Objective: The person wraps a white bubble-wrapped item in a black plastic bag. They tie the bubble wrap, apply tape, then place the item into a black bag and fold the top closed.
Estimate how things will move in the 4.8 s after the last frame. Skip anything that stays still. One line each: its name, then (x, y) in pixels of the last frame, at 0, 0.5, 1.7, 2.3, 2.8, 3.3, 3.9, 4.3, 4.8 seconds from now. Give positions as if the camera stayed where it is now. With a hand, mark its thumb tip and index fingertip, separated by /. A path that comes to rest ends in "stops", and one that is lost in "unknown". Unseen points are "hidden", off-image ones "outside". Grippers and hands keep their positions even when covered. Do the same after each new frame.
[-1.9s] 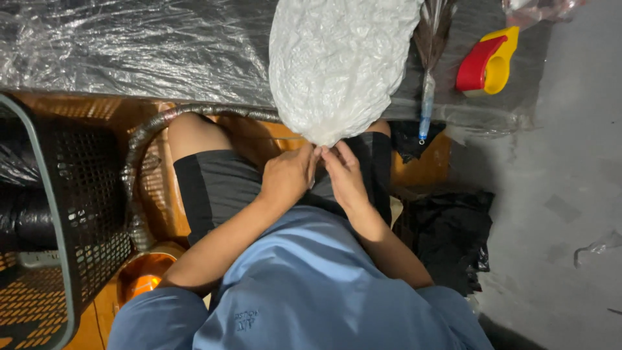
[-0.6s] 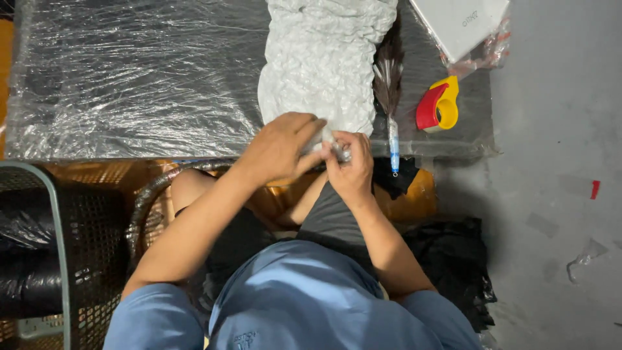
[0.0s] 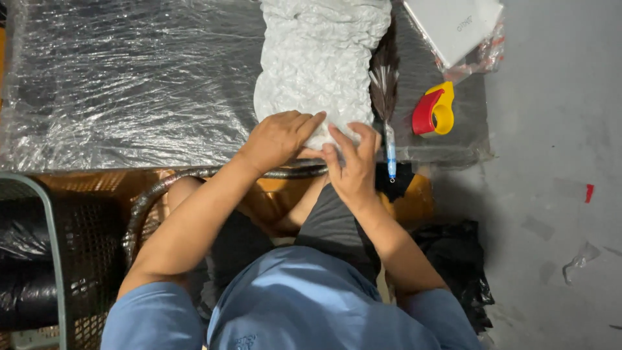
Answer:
white plastic-wrapped bundle: (319, 70) (318, 61) (320, 54) (317, 54) (316, 53) (317, 62) (311, 76) (312, 77) (315, 67)
left hand: (325, 156)/(321, 117) (326, 139)/(318, 112) (329, 141)/(335, 82) (328, 136)/(326, 73) (330, 130)/(318, 85) (331, 124)/(318, 83) (339, 150)/(318, 89) (343, 144)/(318, 95) (337, 61)/(312, 74)
right hand: (326, 145)/(331, 128) (301, 151)/(318, 109) (328, 87)/(328, 99) (316, 82)/(317, 90) (335, 67)/(337, 69) (318, 129)/(332, 81) (314, 156)/(328, 101) (320, 145)/(324, 100) (318, 108)/(320, 73)

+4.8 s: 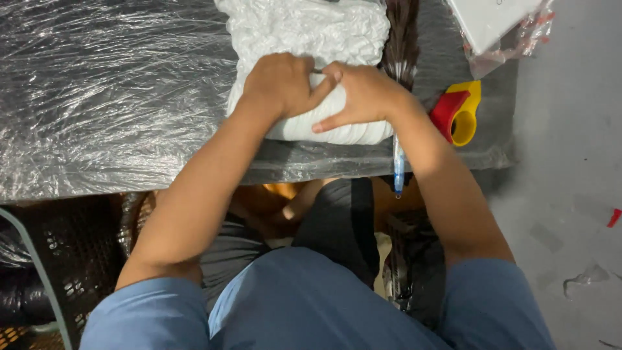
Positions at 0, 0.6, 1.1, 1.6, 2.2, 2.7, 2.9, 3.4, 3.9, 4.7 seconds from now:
white plastic-wrapped bundle: (311, 76) (307, 81) (300, 118) (306, 122) (301, 121) (302, 112) (304, 105) (308, 95) (308, 93) (309, 87)
left hand: (339, 74)/(308, 79) (331, 72)/(301, 87) (327, 108)/(297, 118) (317, 95)/(298, 103) (349, 108)/(307, 97) (347, 80)/(303, 99) (342, 58)/(298, 88) (327, 38)/(305, 55) (323, 28)/(310, 35) (317, 31)/(306, 48)
right hand: (314, 133)/(318, 79) (312, 123)/(334, 54) (305, 186)/(328, 121) (308, 178)/(327, 79) (308, 169)/(321, 83) (311, 150)/(316, 59) (309, 129)/(311, 59) (315, 99)/(322, 61) (307, 83)/(324, 22) (302, 48)/(324, 32)

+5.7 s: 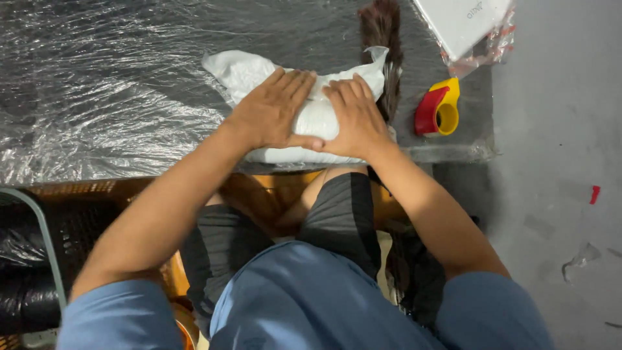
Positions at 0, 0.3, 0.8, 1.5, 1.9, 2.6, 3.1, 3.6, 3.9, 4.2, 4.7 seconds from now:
white plastic-wrapped bundle: (306, 112) (312, 118) (308, 125) (312, 96) (312, 100) (311, 101) (310, 104) (306, 106) (308, 107) (309, 105) (300, 108)
red and yellow tape dispenser: (437, 109) (437, 109) (437, 109) (437, 109) (437, 109) (437, 109) (437, 103) (450, 104) (507, 93) (522, 64) (368, 65)
left hand: (323, 149)/(316, 78) (308, 181)/(317, 89) (297, 181)/(308, 110) (297, 142)/(311, 94) (299, 152)/(321, 102) (301, 152)/(324, 111) (303, 135)/(325, 116) (298, 132)/(323, 116) (299, 128)/(324, 115) stops
right hand: (309, 145)/(324, 90) (305, 163)/(328, 103) (313, 179)/(326, 106) (315, 143)/(331, 94) (314, 142)/(329, 99) (310, 147)/(331, 100) (428, 112)/(453, 99) (430, 117)/(444, 120) (550, 101)/(523, 76) (575, 80)/(538, 73) (387, 63)/(366, 65)

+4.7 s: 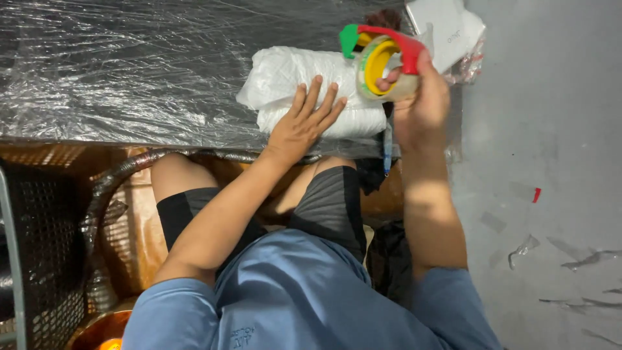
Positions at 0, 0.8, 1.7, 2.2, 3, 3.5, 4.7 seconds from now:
white plastic-wrapped bundle: (321, 92) (321, 92) (323, 81) (323, 81) (338, 111) (340, 112) (333, 107)
red and yellow tape dispenser: (384, 62) (362, 76) (355, 108) (345, 176) (332, 192) (334, 188) (358, 193)
left hand: (311, 111)/(345, 99) (320, 113)/(339, 94) (311, 102)/(328, 77) (322, 129)/(341, 70) (332, 154)/(342, 133) (325, 146)/(343, 132) (333, 145)/(342, 125)
right hand: (424, 55)/(401, 56) (370, 75)/(365, 73) (358, 117)/(355, 123) (349, 190)/(344, 183) (332, 202)/(329, 208) (335, 193)/(331, 199) (358, 197)/(359, 199)

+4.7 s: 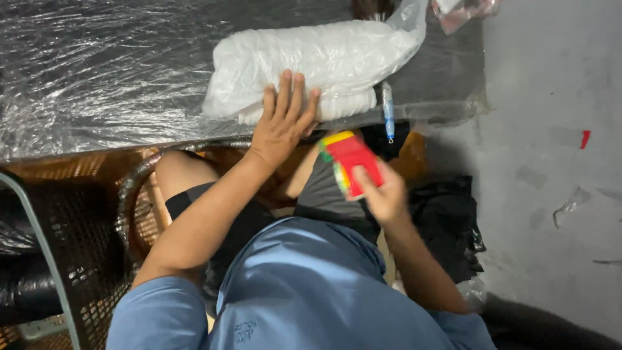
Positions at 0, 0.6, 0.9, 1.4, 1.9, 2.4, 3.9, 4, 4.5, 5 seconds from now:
white plastic-wrapped bundle: (309, 73) (304, 65) (305, 63) (302, 57) (309, 47) (332, 50) (311, 60) (299, 57) (299, 57) (313, 60)
red and yellow tape dispenser: (351, 164) (442, 60) (435, 58) (439, 76) stops
black plastic bag: (443, 227) (443, 227) (443, 227) (443, 227) (443, 227) (460, 227) (479, 102) (457, 84) (275, 33) (167, 20)
left hand: (319, 115)/(320, 91) (307, 118)/(316, 79) (309, 116)/(317, 78) (311, 118)/(312, 77) (311, 106)/(303, 66) (330, 102)/(306, 51) (300, 78)/(279, 24) (308, 91)/outside (182, 9)/outside (139, 32)/(92, 10)
right hand: (351, 168)/(354, 170) (427, 69)/(438, 73) (417, 75)/(452, 58) (293, 44)/(298, 16) (329, 78)/(325, 57) (424, 199)/(444, 209) (486, 166)/(490, 162) (439, 133)/(426, 135) (413, 42)/(425, 8) (326, 97)/(307, 92)

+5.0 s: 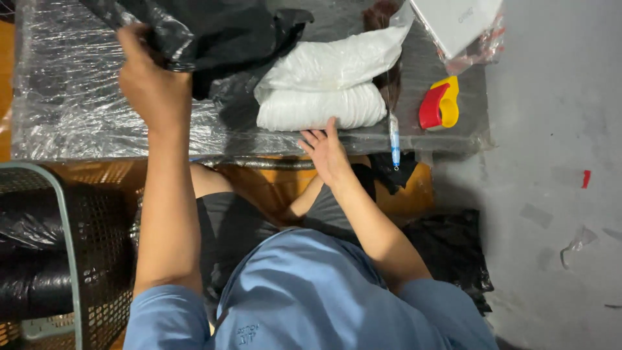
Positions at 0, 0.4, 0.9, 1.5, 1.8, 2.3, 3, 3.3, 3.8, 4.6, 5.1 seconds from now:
white plastic-wrapped bundle: (326, 86) (321, 81) (350, 94) (373, 157) (359, 165) (363, 160) (358, 136) (346, 133) (354, 143) (334, 147) (335, 145)
black plastic bag: (209, 39) (205, 39) (138, 47) (168, 56) (230, 48) (275, 46) (271, 45) (283, 42) (290, 49) (260, 55) (252, 43)
left hand: (181, 53)/(149, 33) (150, 85)/(152, 62) (131, 85)/(114, 74) (148, 78)/(144, 86) (176, 52)/(156, 44) (252, 43)/(227, 51) (290, 70)/(264, 75) (295, 54)/(269, 59) (301, 83)/(276, 80) (279, 107)/(255, 59) (293, 61)/(285, 60)
right hand: (335, 119)/(318, 114) (331, 98)/(326, 104) (371, 110)/(371, 99) (413, 171)/(390, 144) (388, 176)/(386, 150) (386, 176)/(394, 151) (354, 169)/(407, 145) (337, 177)/(393, 144) (374, 146)/(395, 131) (335, 167)/(381, 137) (342, 158)/(379, 135)

